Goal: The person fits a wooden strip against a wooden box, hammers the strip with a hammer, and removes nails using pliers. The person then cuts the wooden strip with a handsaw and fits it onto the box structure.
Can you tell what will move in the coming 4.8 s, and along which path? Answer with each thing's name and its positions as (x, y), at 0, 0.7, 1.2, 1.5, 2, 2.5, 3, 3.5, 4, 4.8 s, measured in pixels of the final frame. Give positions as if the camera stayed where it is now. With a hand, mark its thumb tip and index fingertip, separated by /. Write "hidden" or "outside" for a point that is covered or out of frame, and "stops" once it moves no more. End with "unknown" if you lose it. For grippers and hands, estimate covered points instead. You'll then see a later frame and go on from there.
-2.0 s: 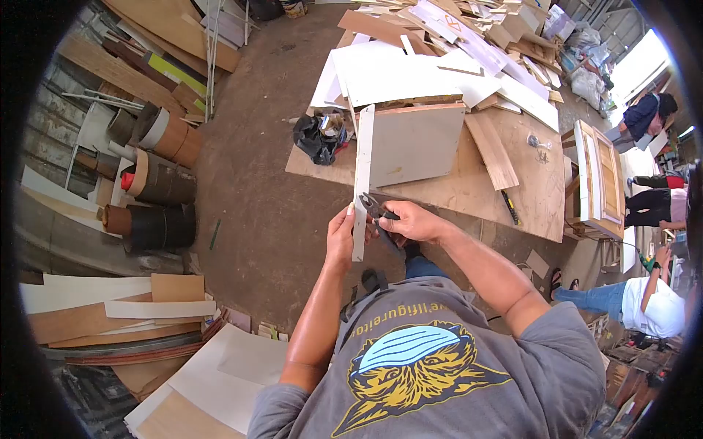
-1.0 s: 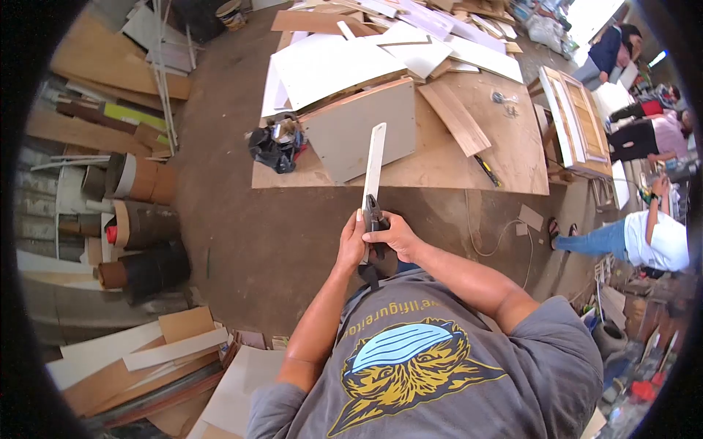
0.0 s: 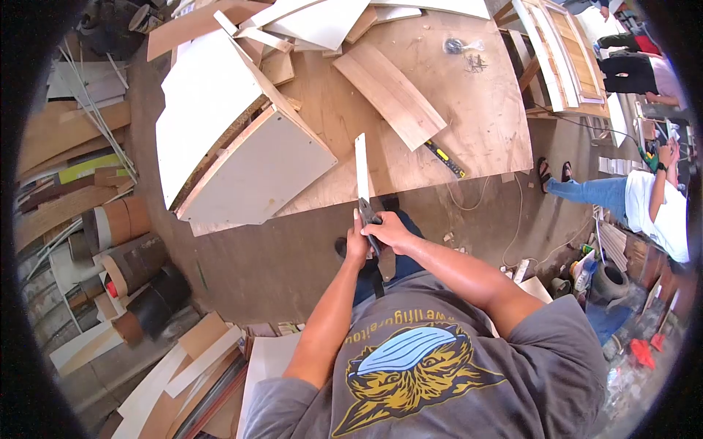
white wooden strip: (364, 187) (364, 188) (355, 183) (354, 185) (354, 184) (352, 180) (354, 179) (353, 195) (352, 195) (342, 197)
black pliers: (369, 224) (369, 220) (363, 218) (366, 218) (362, 216) (362, 212) (363, 211) (361, 182) (359, 159) (376, 168)
left hand: (354, 213)/(373, 227) (355, 209)/(372, 230) (352, 212)/(363, 228) (355, 220)/(364, 229) (353, 213)/(371, 219) (348, 208)/(366, 221) (350, 209)/(365, 223) (344, 213)/(359, 226) (344, 207)/(360, 217) (320, 216)/(323, 236)
right hand: (364, 230)/(367, 229) (362, 219)/(367, 226) (363, 210)/(361, 231) (359, 219)/(360, 227) (354, 213)/(358, 225) (364, 201)/(355, 222) (354, 214)/(358, 221) (352, 179)/(355, 193) (360, 151)/(360, 167) (377, 178)/(380, 175)

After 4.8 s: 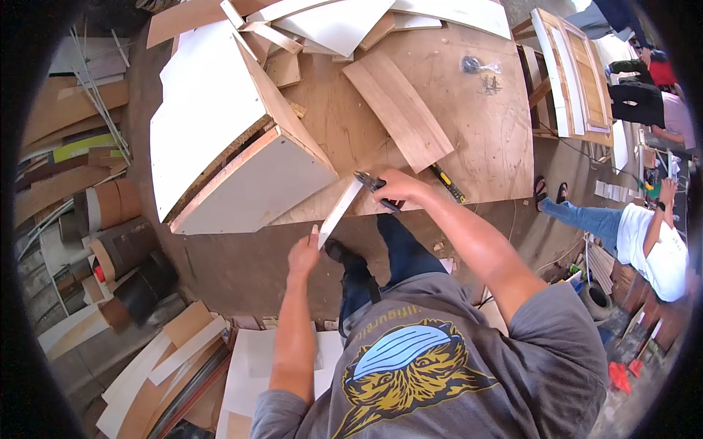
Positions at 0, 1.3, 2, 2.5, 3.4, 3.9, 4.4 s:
white wooden strip: (339, 211) (343, 231) (349, 232) (353, 224) stops
black pliers: (377, 188) (413, 259) (420, 261) (424, 261) (419, 270) stops
left hand: (316, 229)/(317, 247) (347, 231)/(367, 230) (349, 242)/(373, 233) (355, 233)/(379, 226) (354, 237)/(380, 233) stops
right hand: (377, 198)/(380, 194) (410, 271)/(419, 269) (419, 271)/(422, 269) (421, 271)/(427, 270) (417, 283)/(421, 281) (416, 273)/(412, 281) (415, 276)/(419, 283)

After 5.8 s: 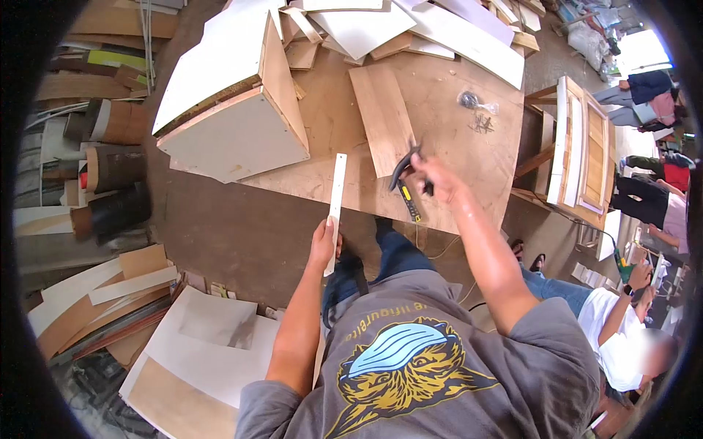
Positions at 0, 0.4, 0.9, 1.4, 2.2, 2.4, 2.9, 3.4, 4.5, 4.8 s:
white wooden strip: (335, 212) (332, 221) (322, 224) (369, 190) (345, 159) (346, 159) (345, 155) (345, 160) (226, 179) (192, 176)
black pliers: (409, 168) (348, 194) (371, 213) (416, 243) (372, 222) (372, 222) (369, 214) (429, 170) hidden hidden
left hand: (329, 219)/(340, 226) (325, 237)/(333, 245) (313, 238)/(297, 236) (372, 190)/(363, 177) (360, 142)/(347, 128) (361, 141)/(347, 127) (361, 140)/(348, 126) (352, 158)/(334, 148) (222, 201)/(222, 184) (194, 183)/(195, 167)
right hand: (412, 156)/(406, 169) (343, 193)/(344, 204) (366, 213)/(374, 222) (413, 241)/(410, 251) (364, 227)/(365, 232) (365, 226)/(368, 232) (360, 214)/(363, 226) (424, 165)/(428, 179) (253, 166)/(242, 138) (216, 170)/(209, 139)

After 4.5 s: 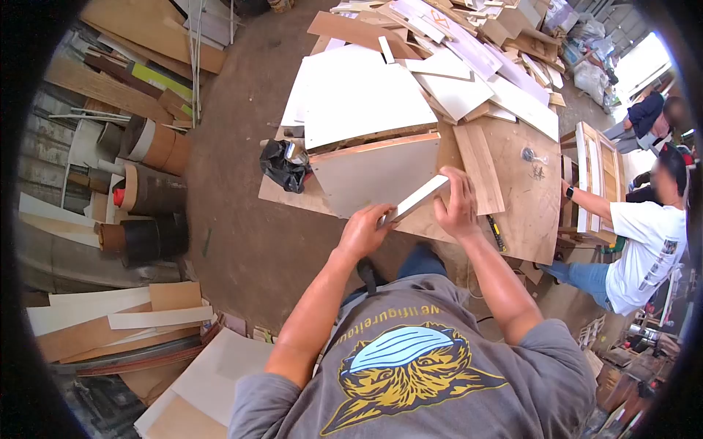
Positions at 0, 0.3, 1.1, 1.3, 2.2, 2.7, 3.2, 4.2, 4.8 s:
white wooden strip: (409, 204) (387, 195) (377, 142) (374, 135) (379, 136) (370, 140) (368, 140) (377, 138) (381, 137)
left hand: (393, 225)/(393, 210) (390, 202)/(392, 187) (327, 167)/(321, 149) (320, 160)/(315, 144) (316, 160)/(313, 145) (317, 158)/(307, 142) (311, 157)/(305, 147) stops
right hand: (442, 194)/(444, 170) (416, 193)/(421, 165) (424, 141)/(432, 124) (423, 136)/(430, 122) (425, 134)/(439, 117) (430, 137)/(425, 116) (426, 142)/(426, 115) (430, 138)/(429, 115) (435, 133)/(441, 117)

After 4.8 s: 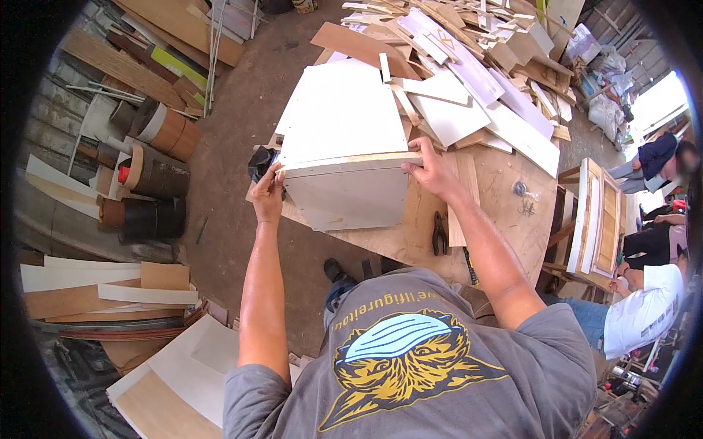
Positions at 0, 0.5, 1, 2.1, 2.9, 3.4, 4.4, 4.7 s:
white wooden strip: (349, 162) (349, 163) (350, 165) (341, 229) (272, 212) (265, 219) (197, 186) (187, 158)
left hand: (281, 173)/(277, 163) (282, 172)/(278, 162) (280, 175)/(277, 167) (378, 227)/(370, 214) (286, 185)/(271, 179) (282, 197)/(278, 189) (212, 172)/(212, 169) (200, 141)/(202, 147)
right hand: (402, 164)/(413, 147) (402, 165)/(414, 150) (404, 164)/(414, 155) (397, 211)/(393, 204) (399, 163)/(421, 154) (386, 157)/(407, 147) (225, 154)/(223, 156) (211, 131)/(211, 133)

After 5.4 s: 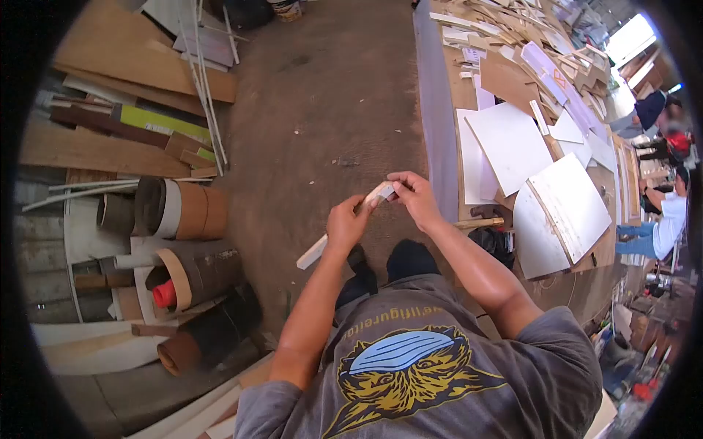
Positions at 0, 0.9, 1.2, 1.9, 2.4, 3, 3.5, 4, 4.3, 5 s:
white wooden strip: (346, 224) (406, 78) (397, 53) (386, 19) (423, 18) (437, 6) outside outside outside outside
left hand: (374, 203)/(365, 199) (418, 71)/(403, 82) (409, 46)/(397, 56) (381, 18)/(370, 28) (417, 22)/(405, 27) (433, 8)/(423, 13) outside outside outside outside
right hand: (395, 183)/(390, 178) (453, 69)/(449, 68) (444, 47)/(441, 47) (426, 11)/(426, 12) (445, 30)/(448, 26) (448, 9)/(449, 15) outside outside outside outside

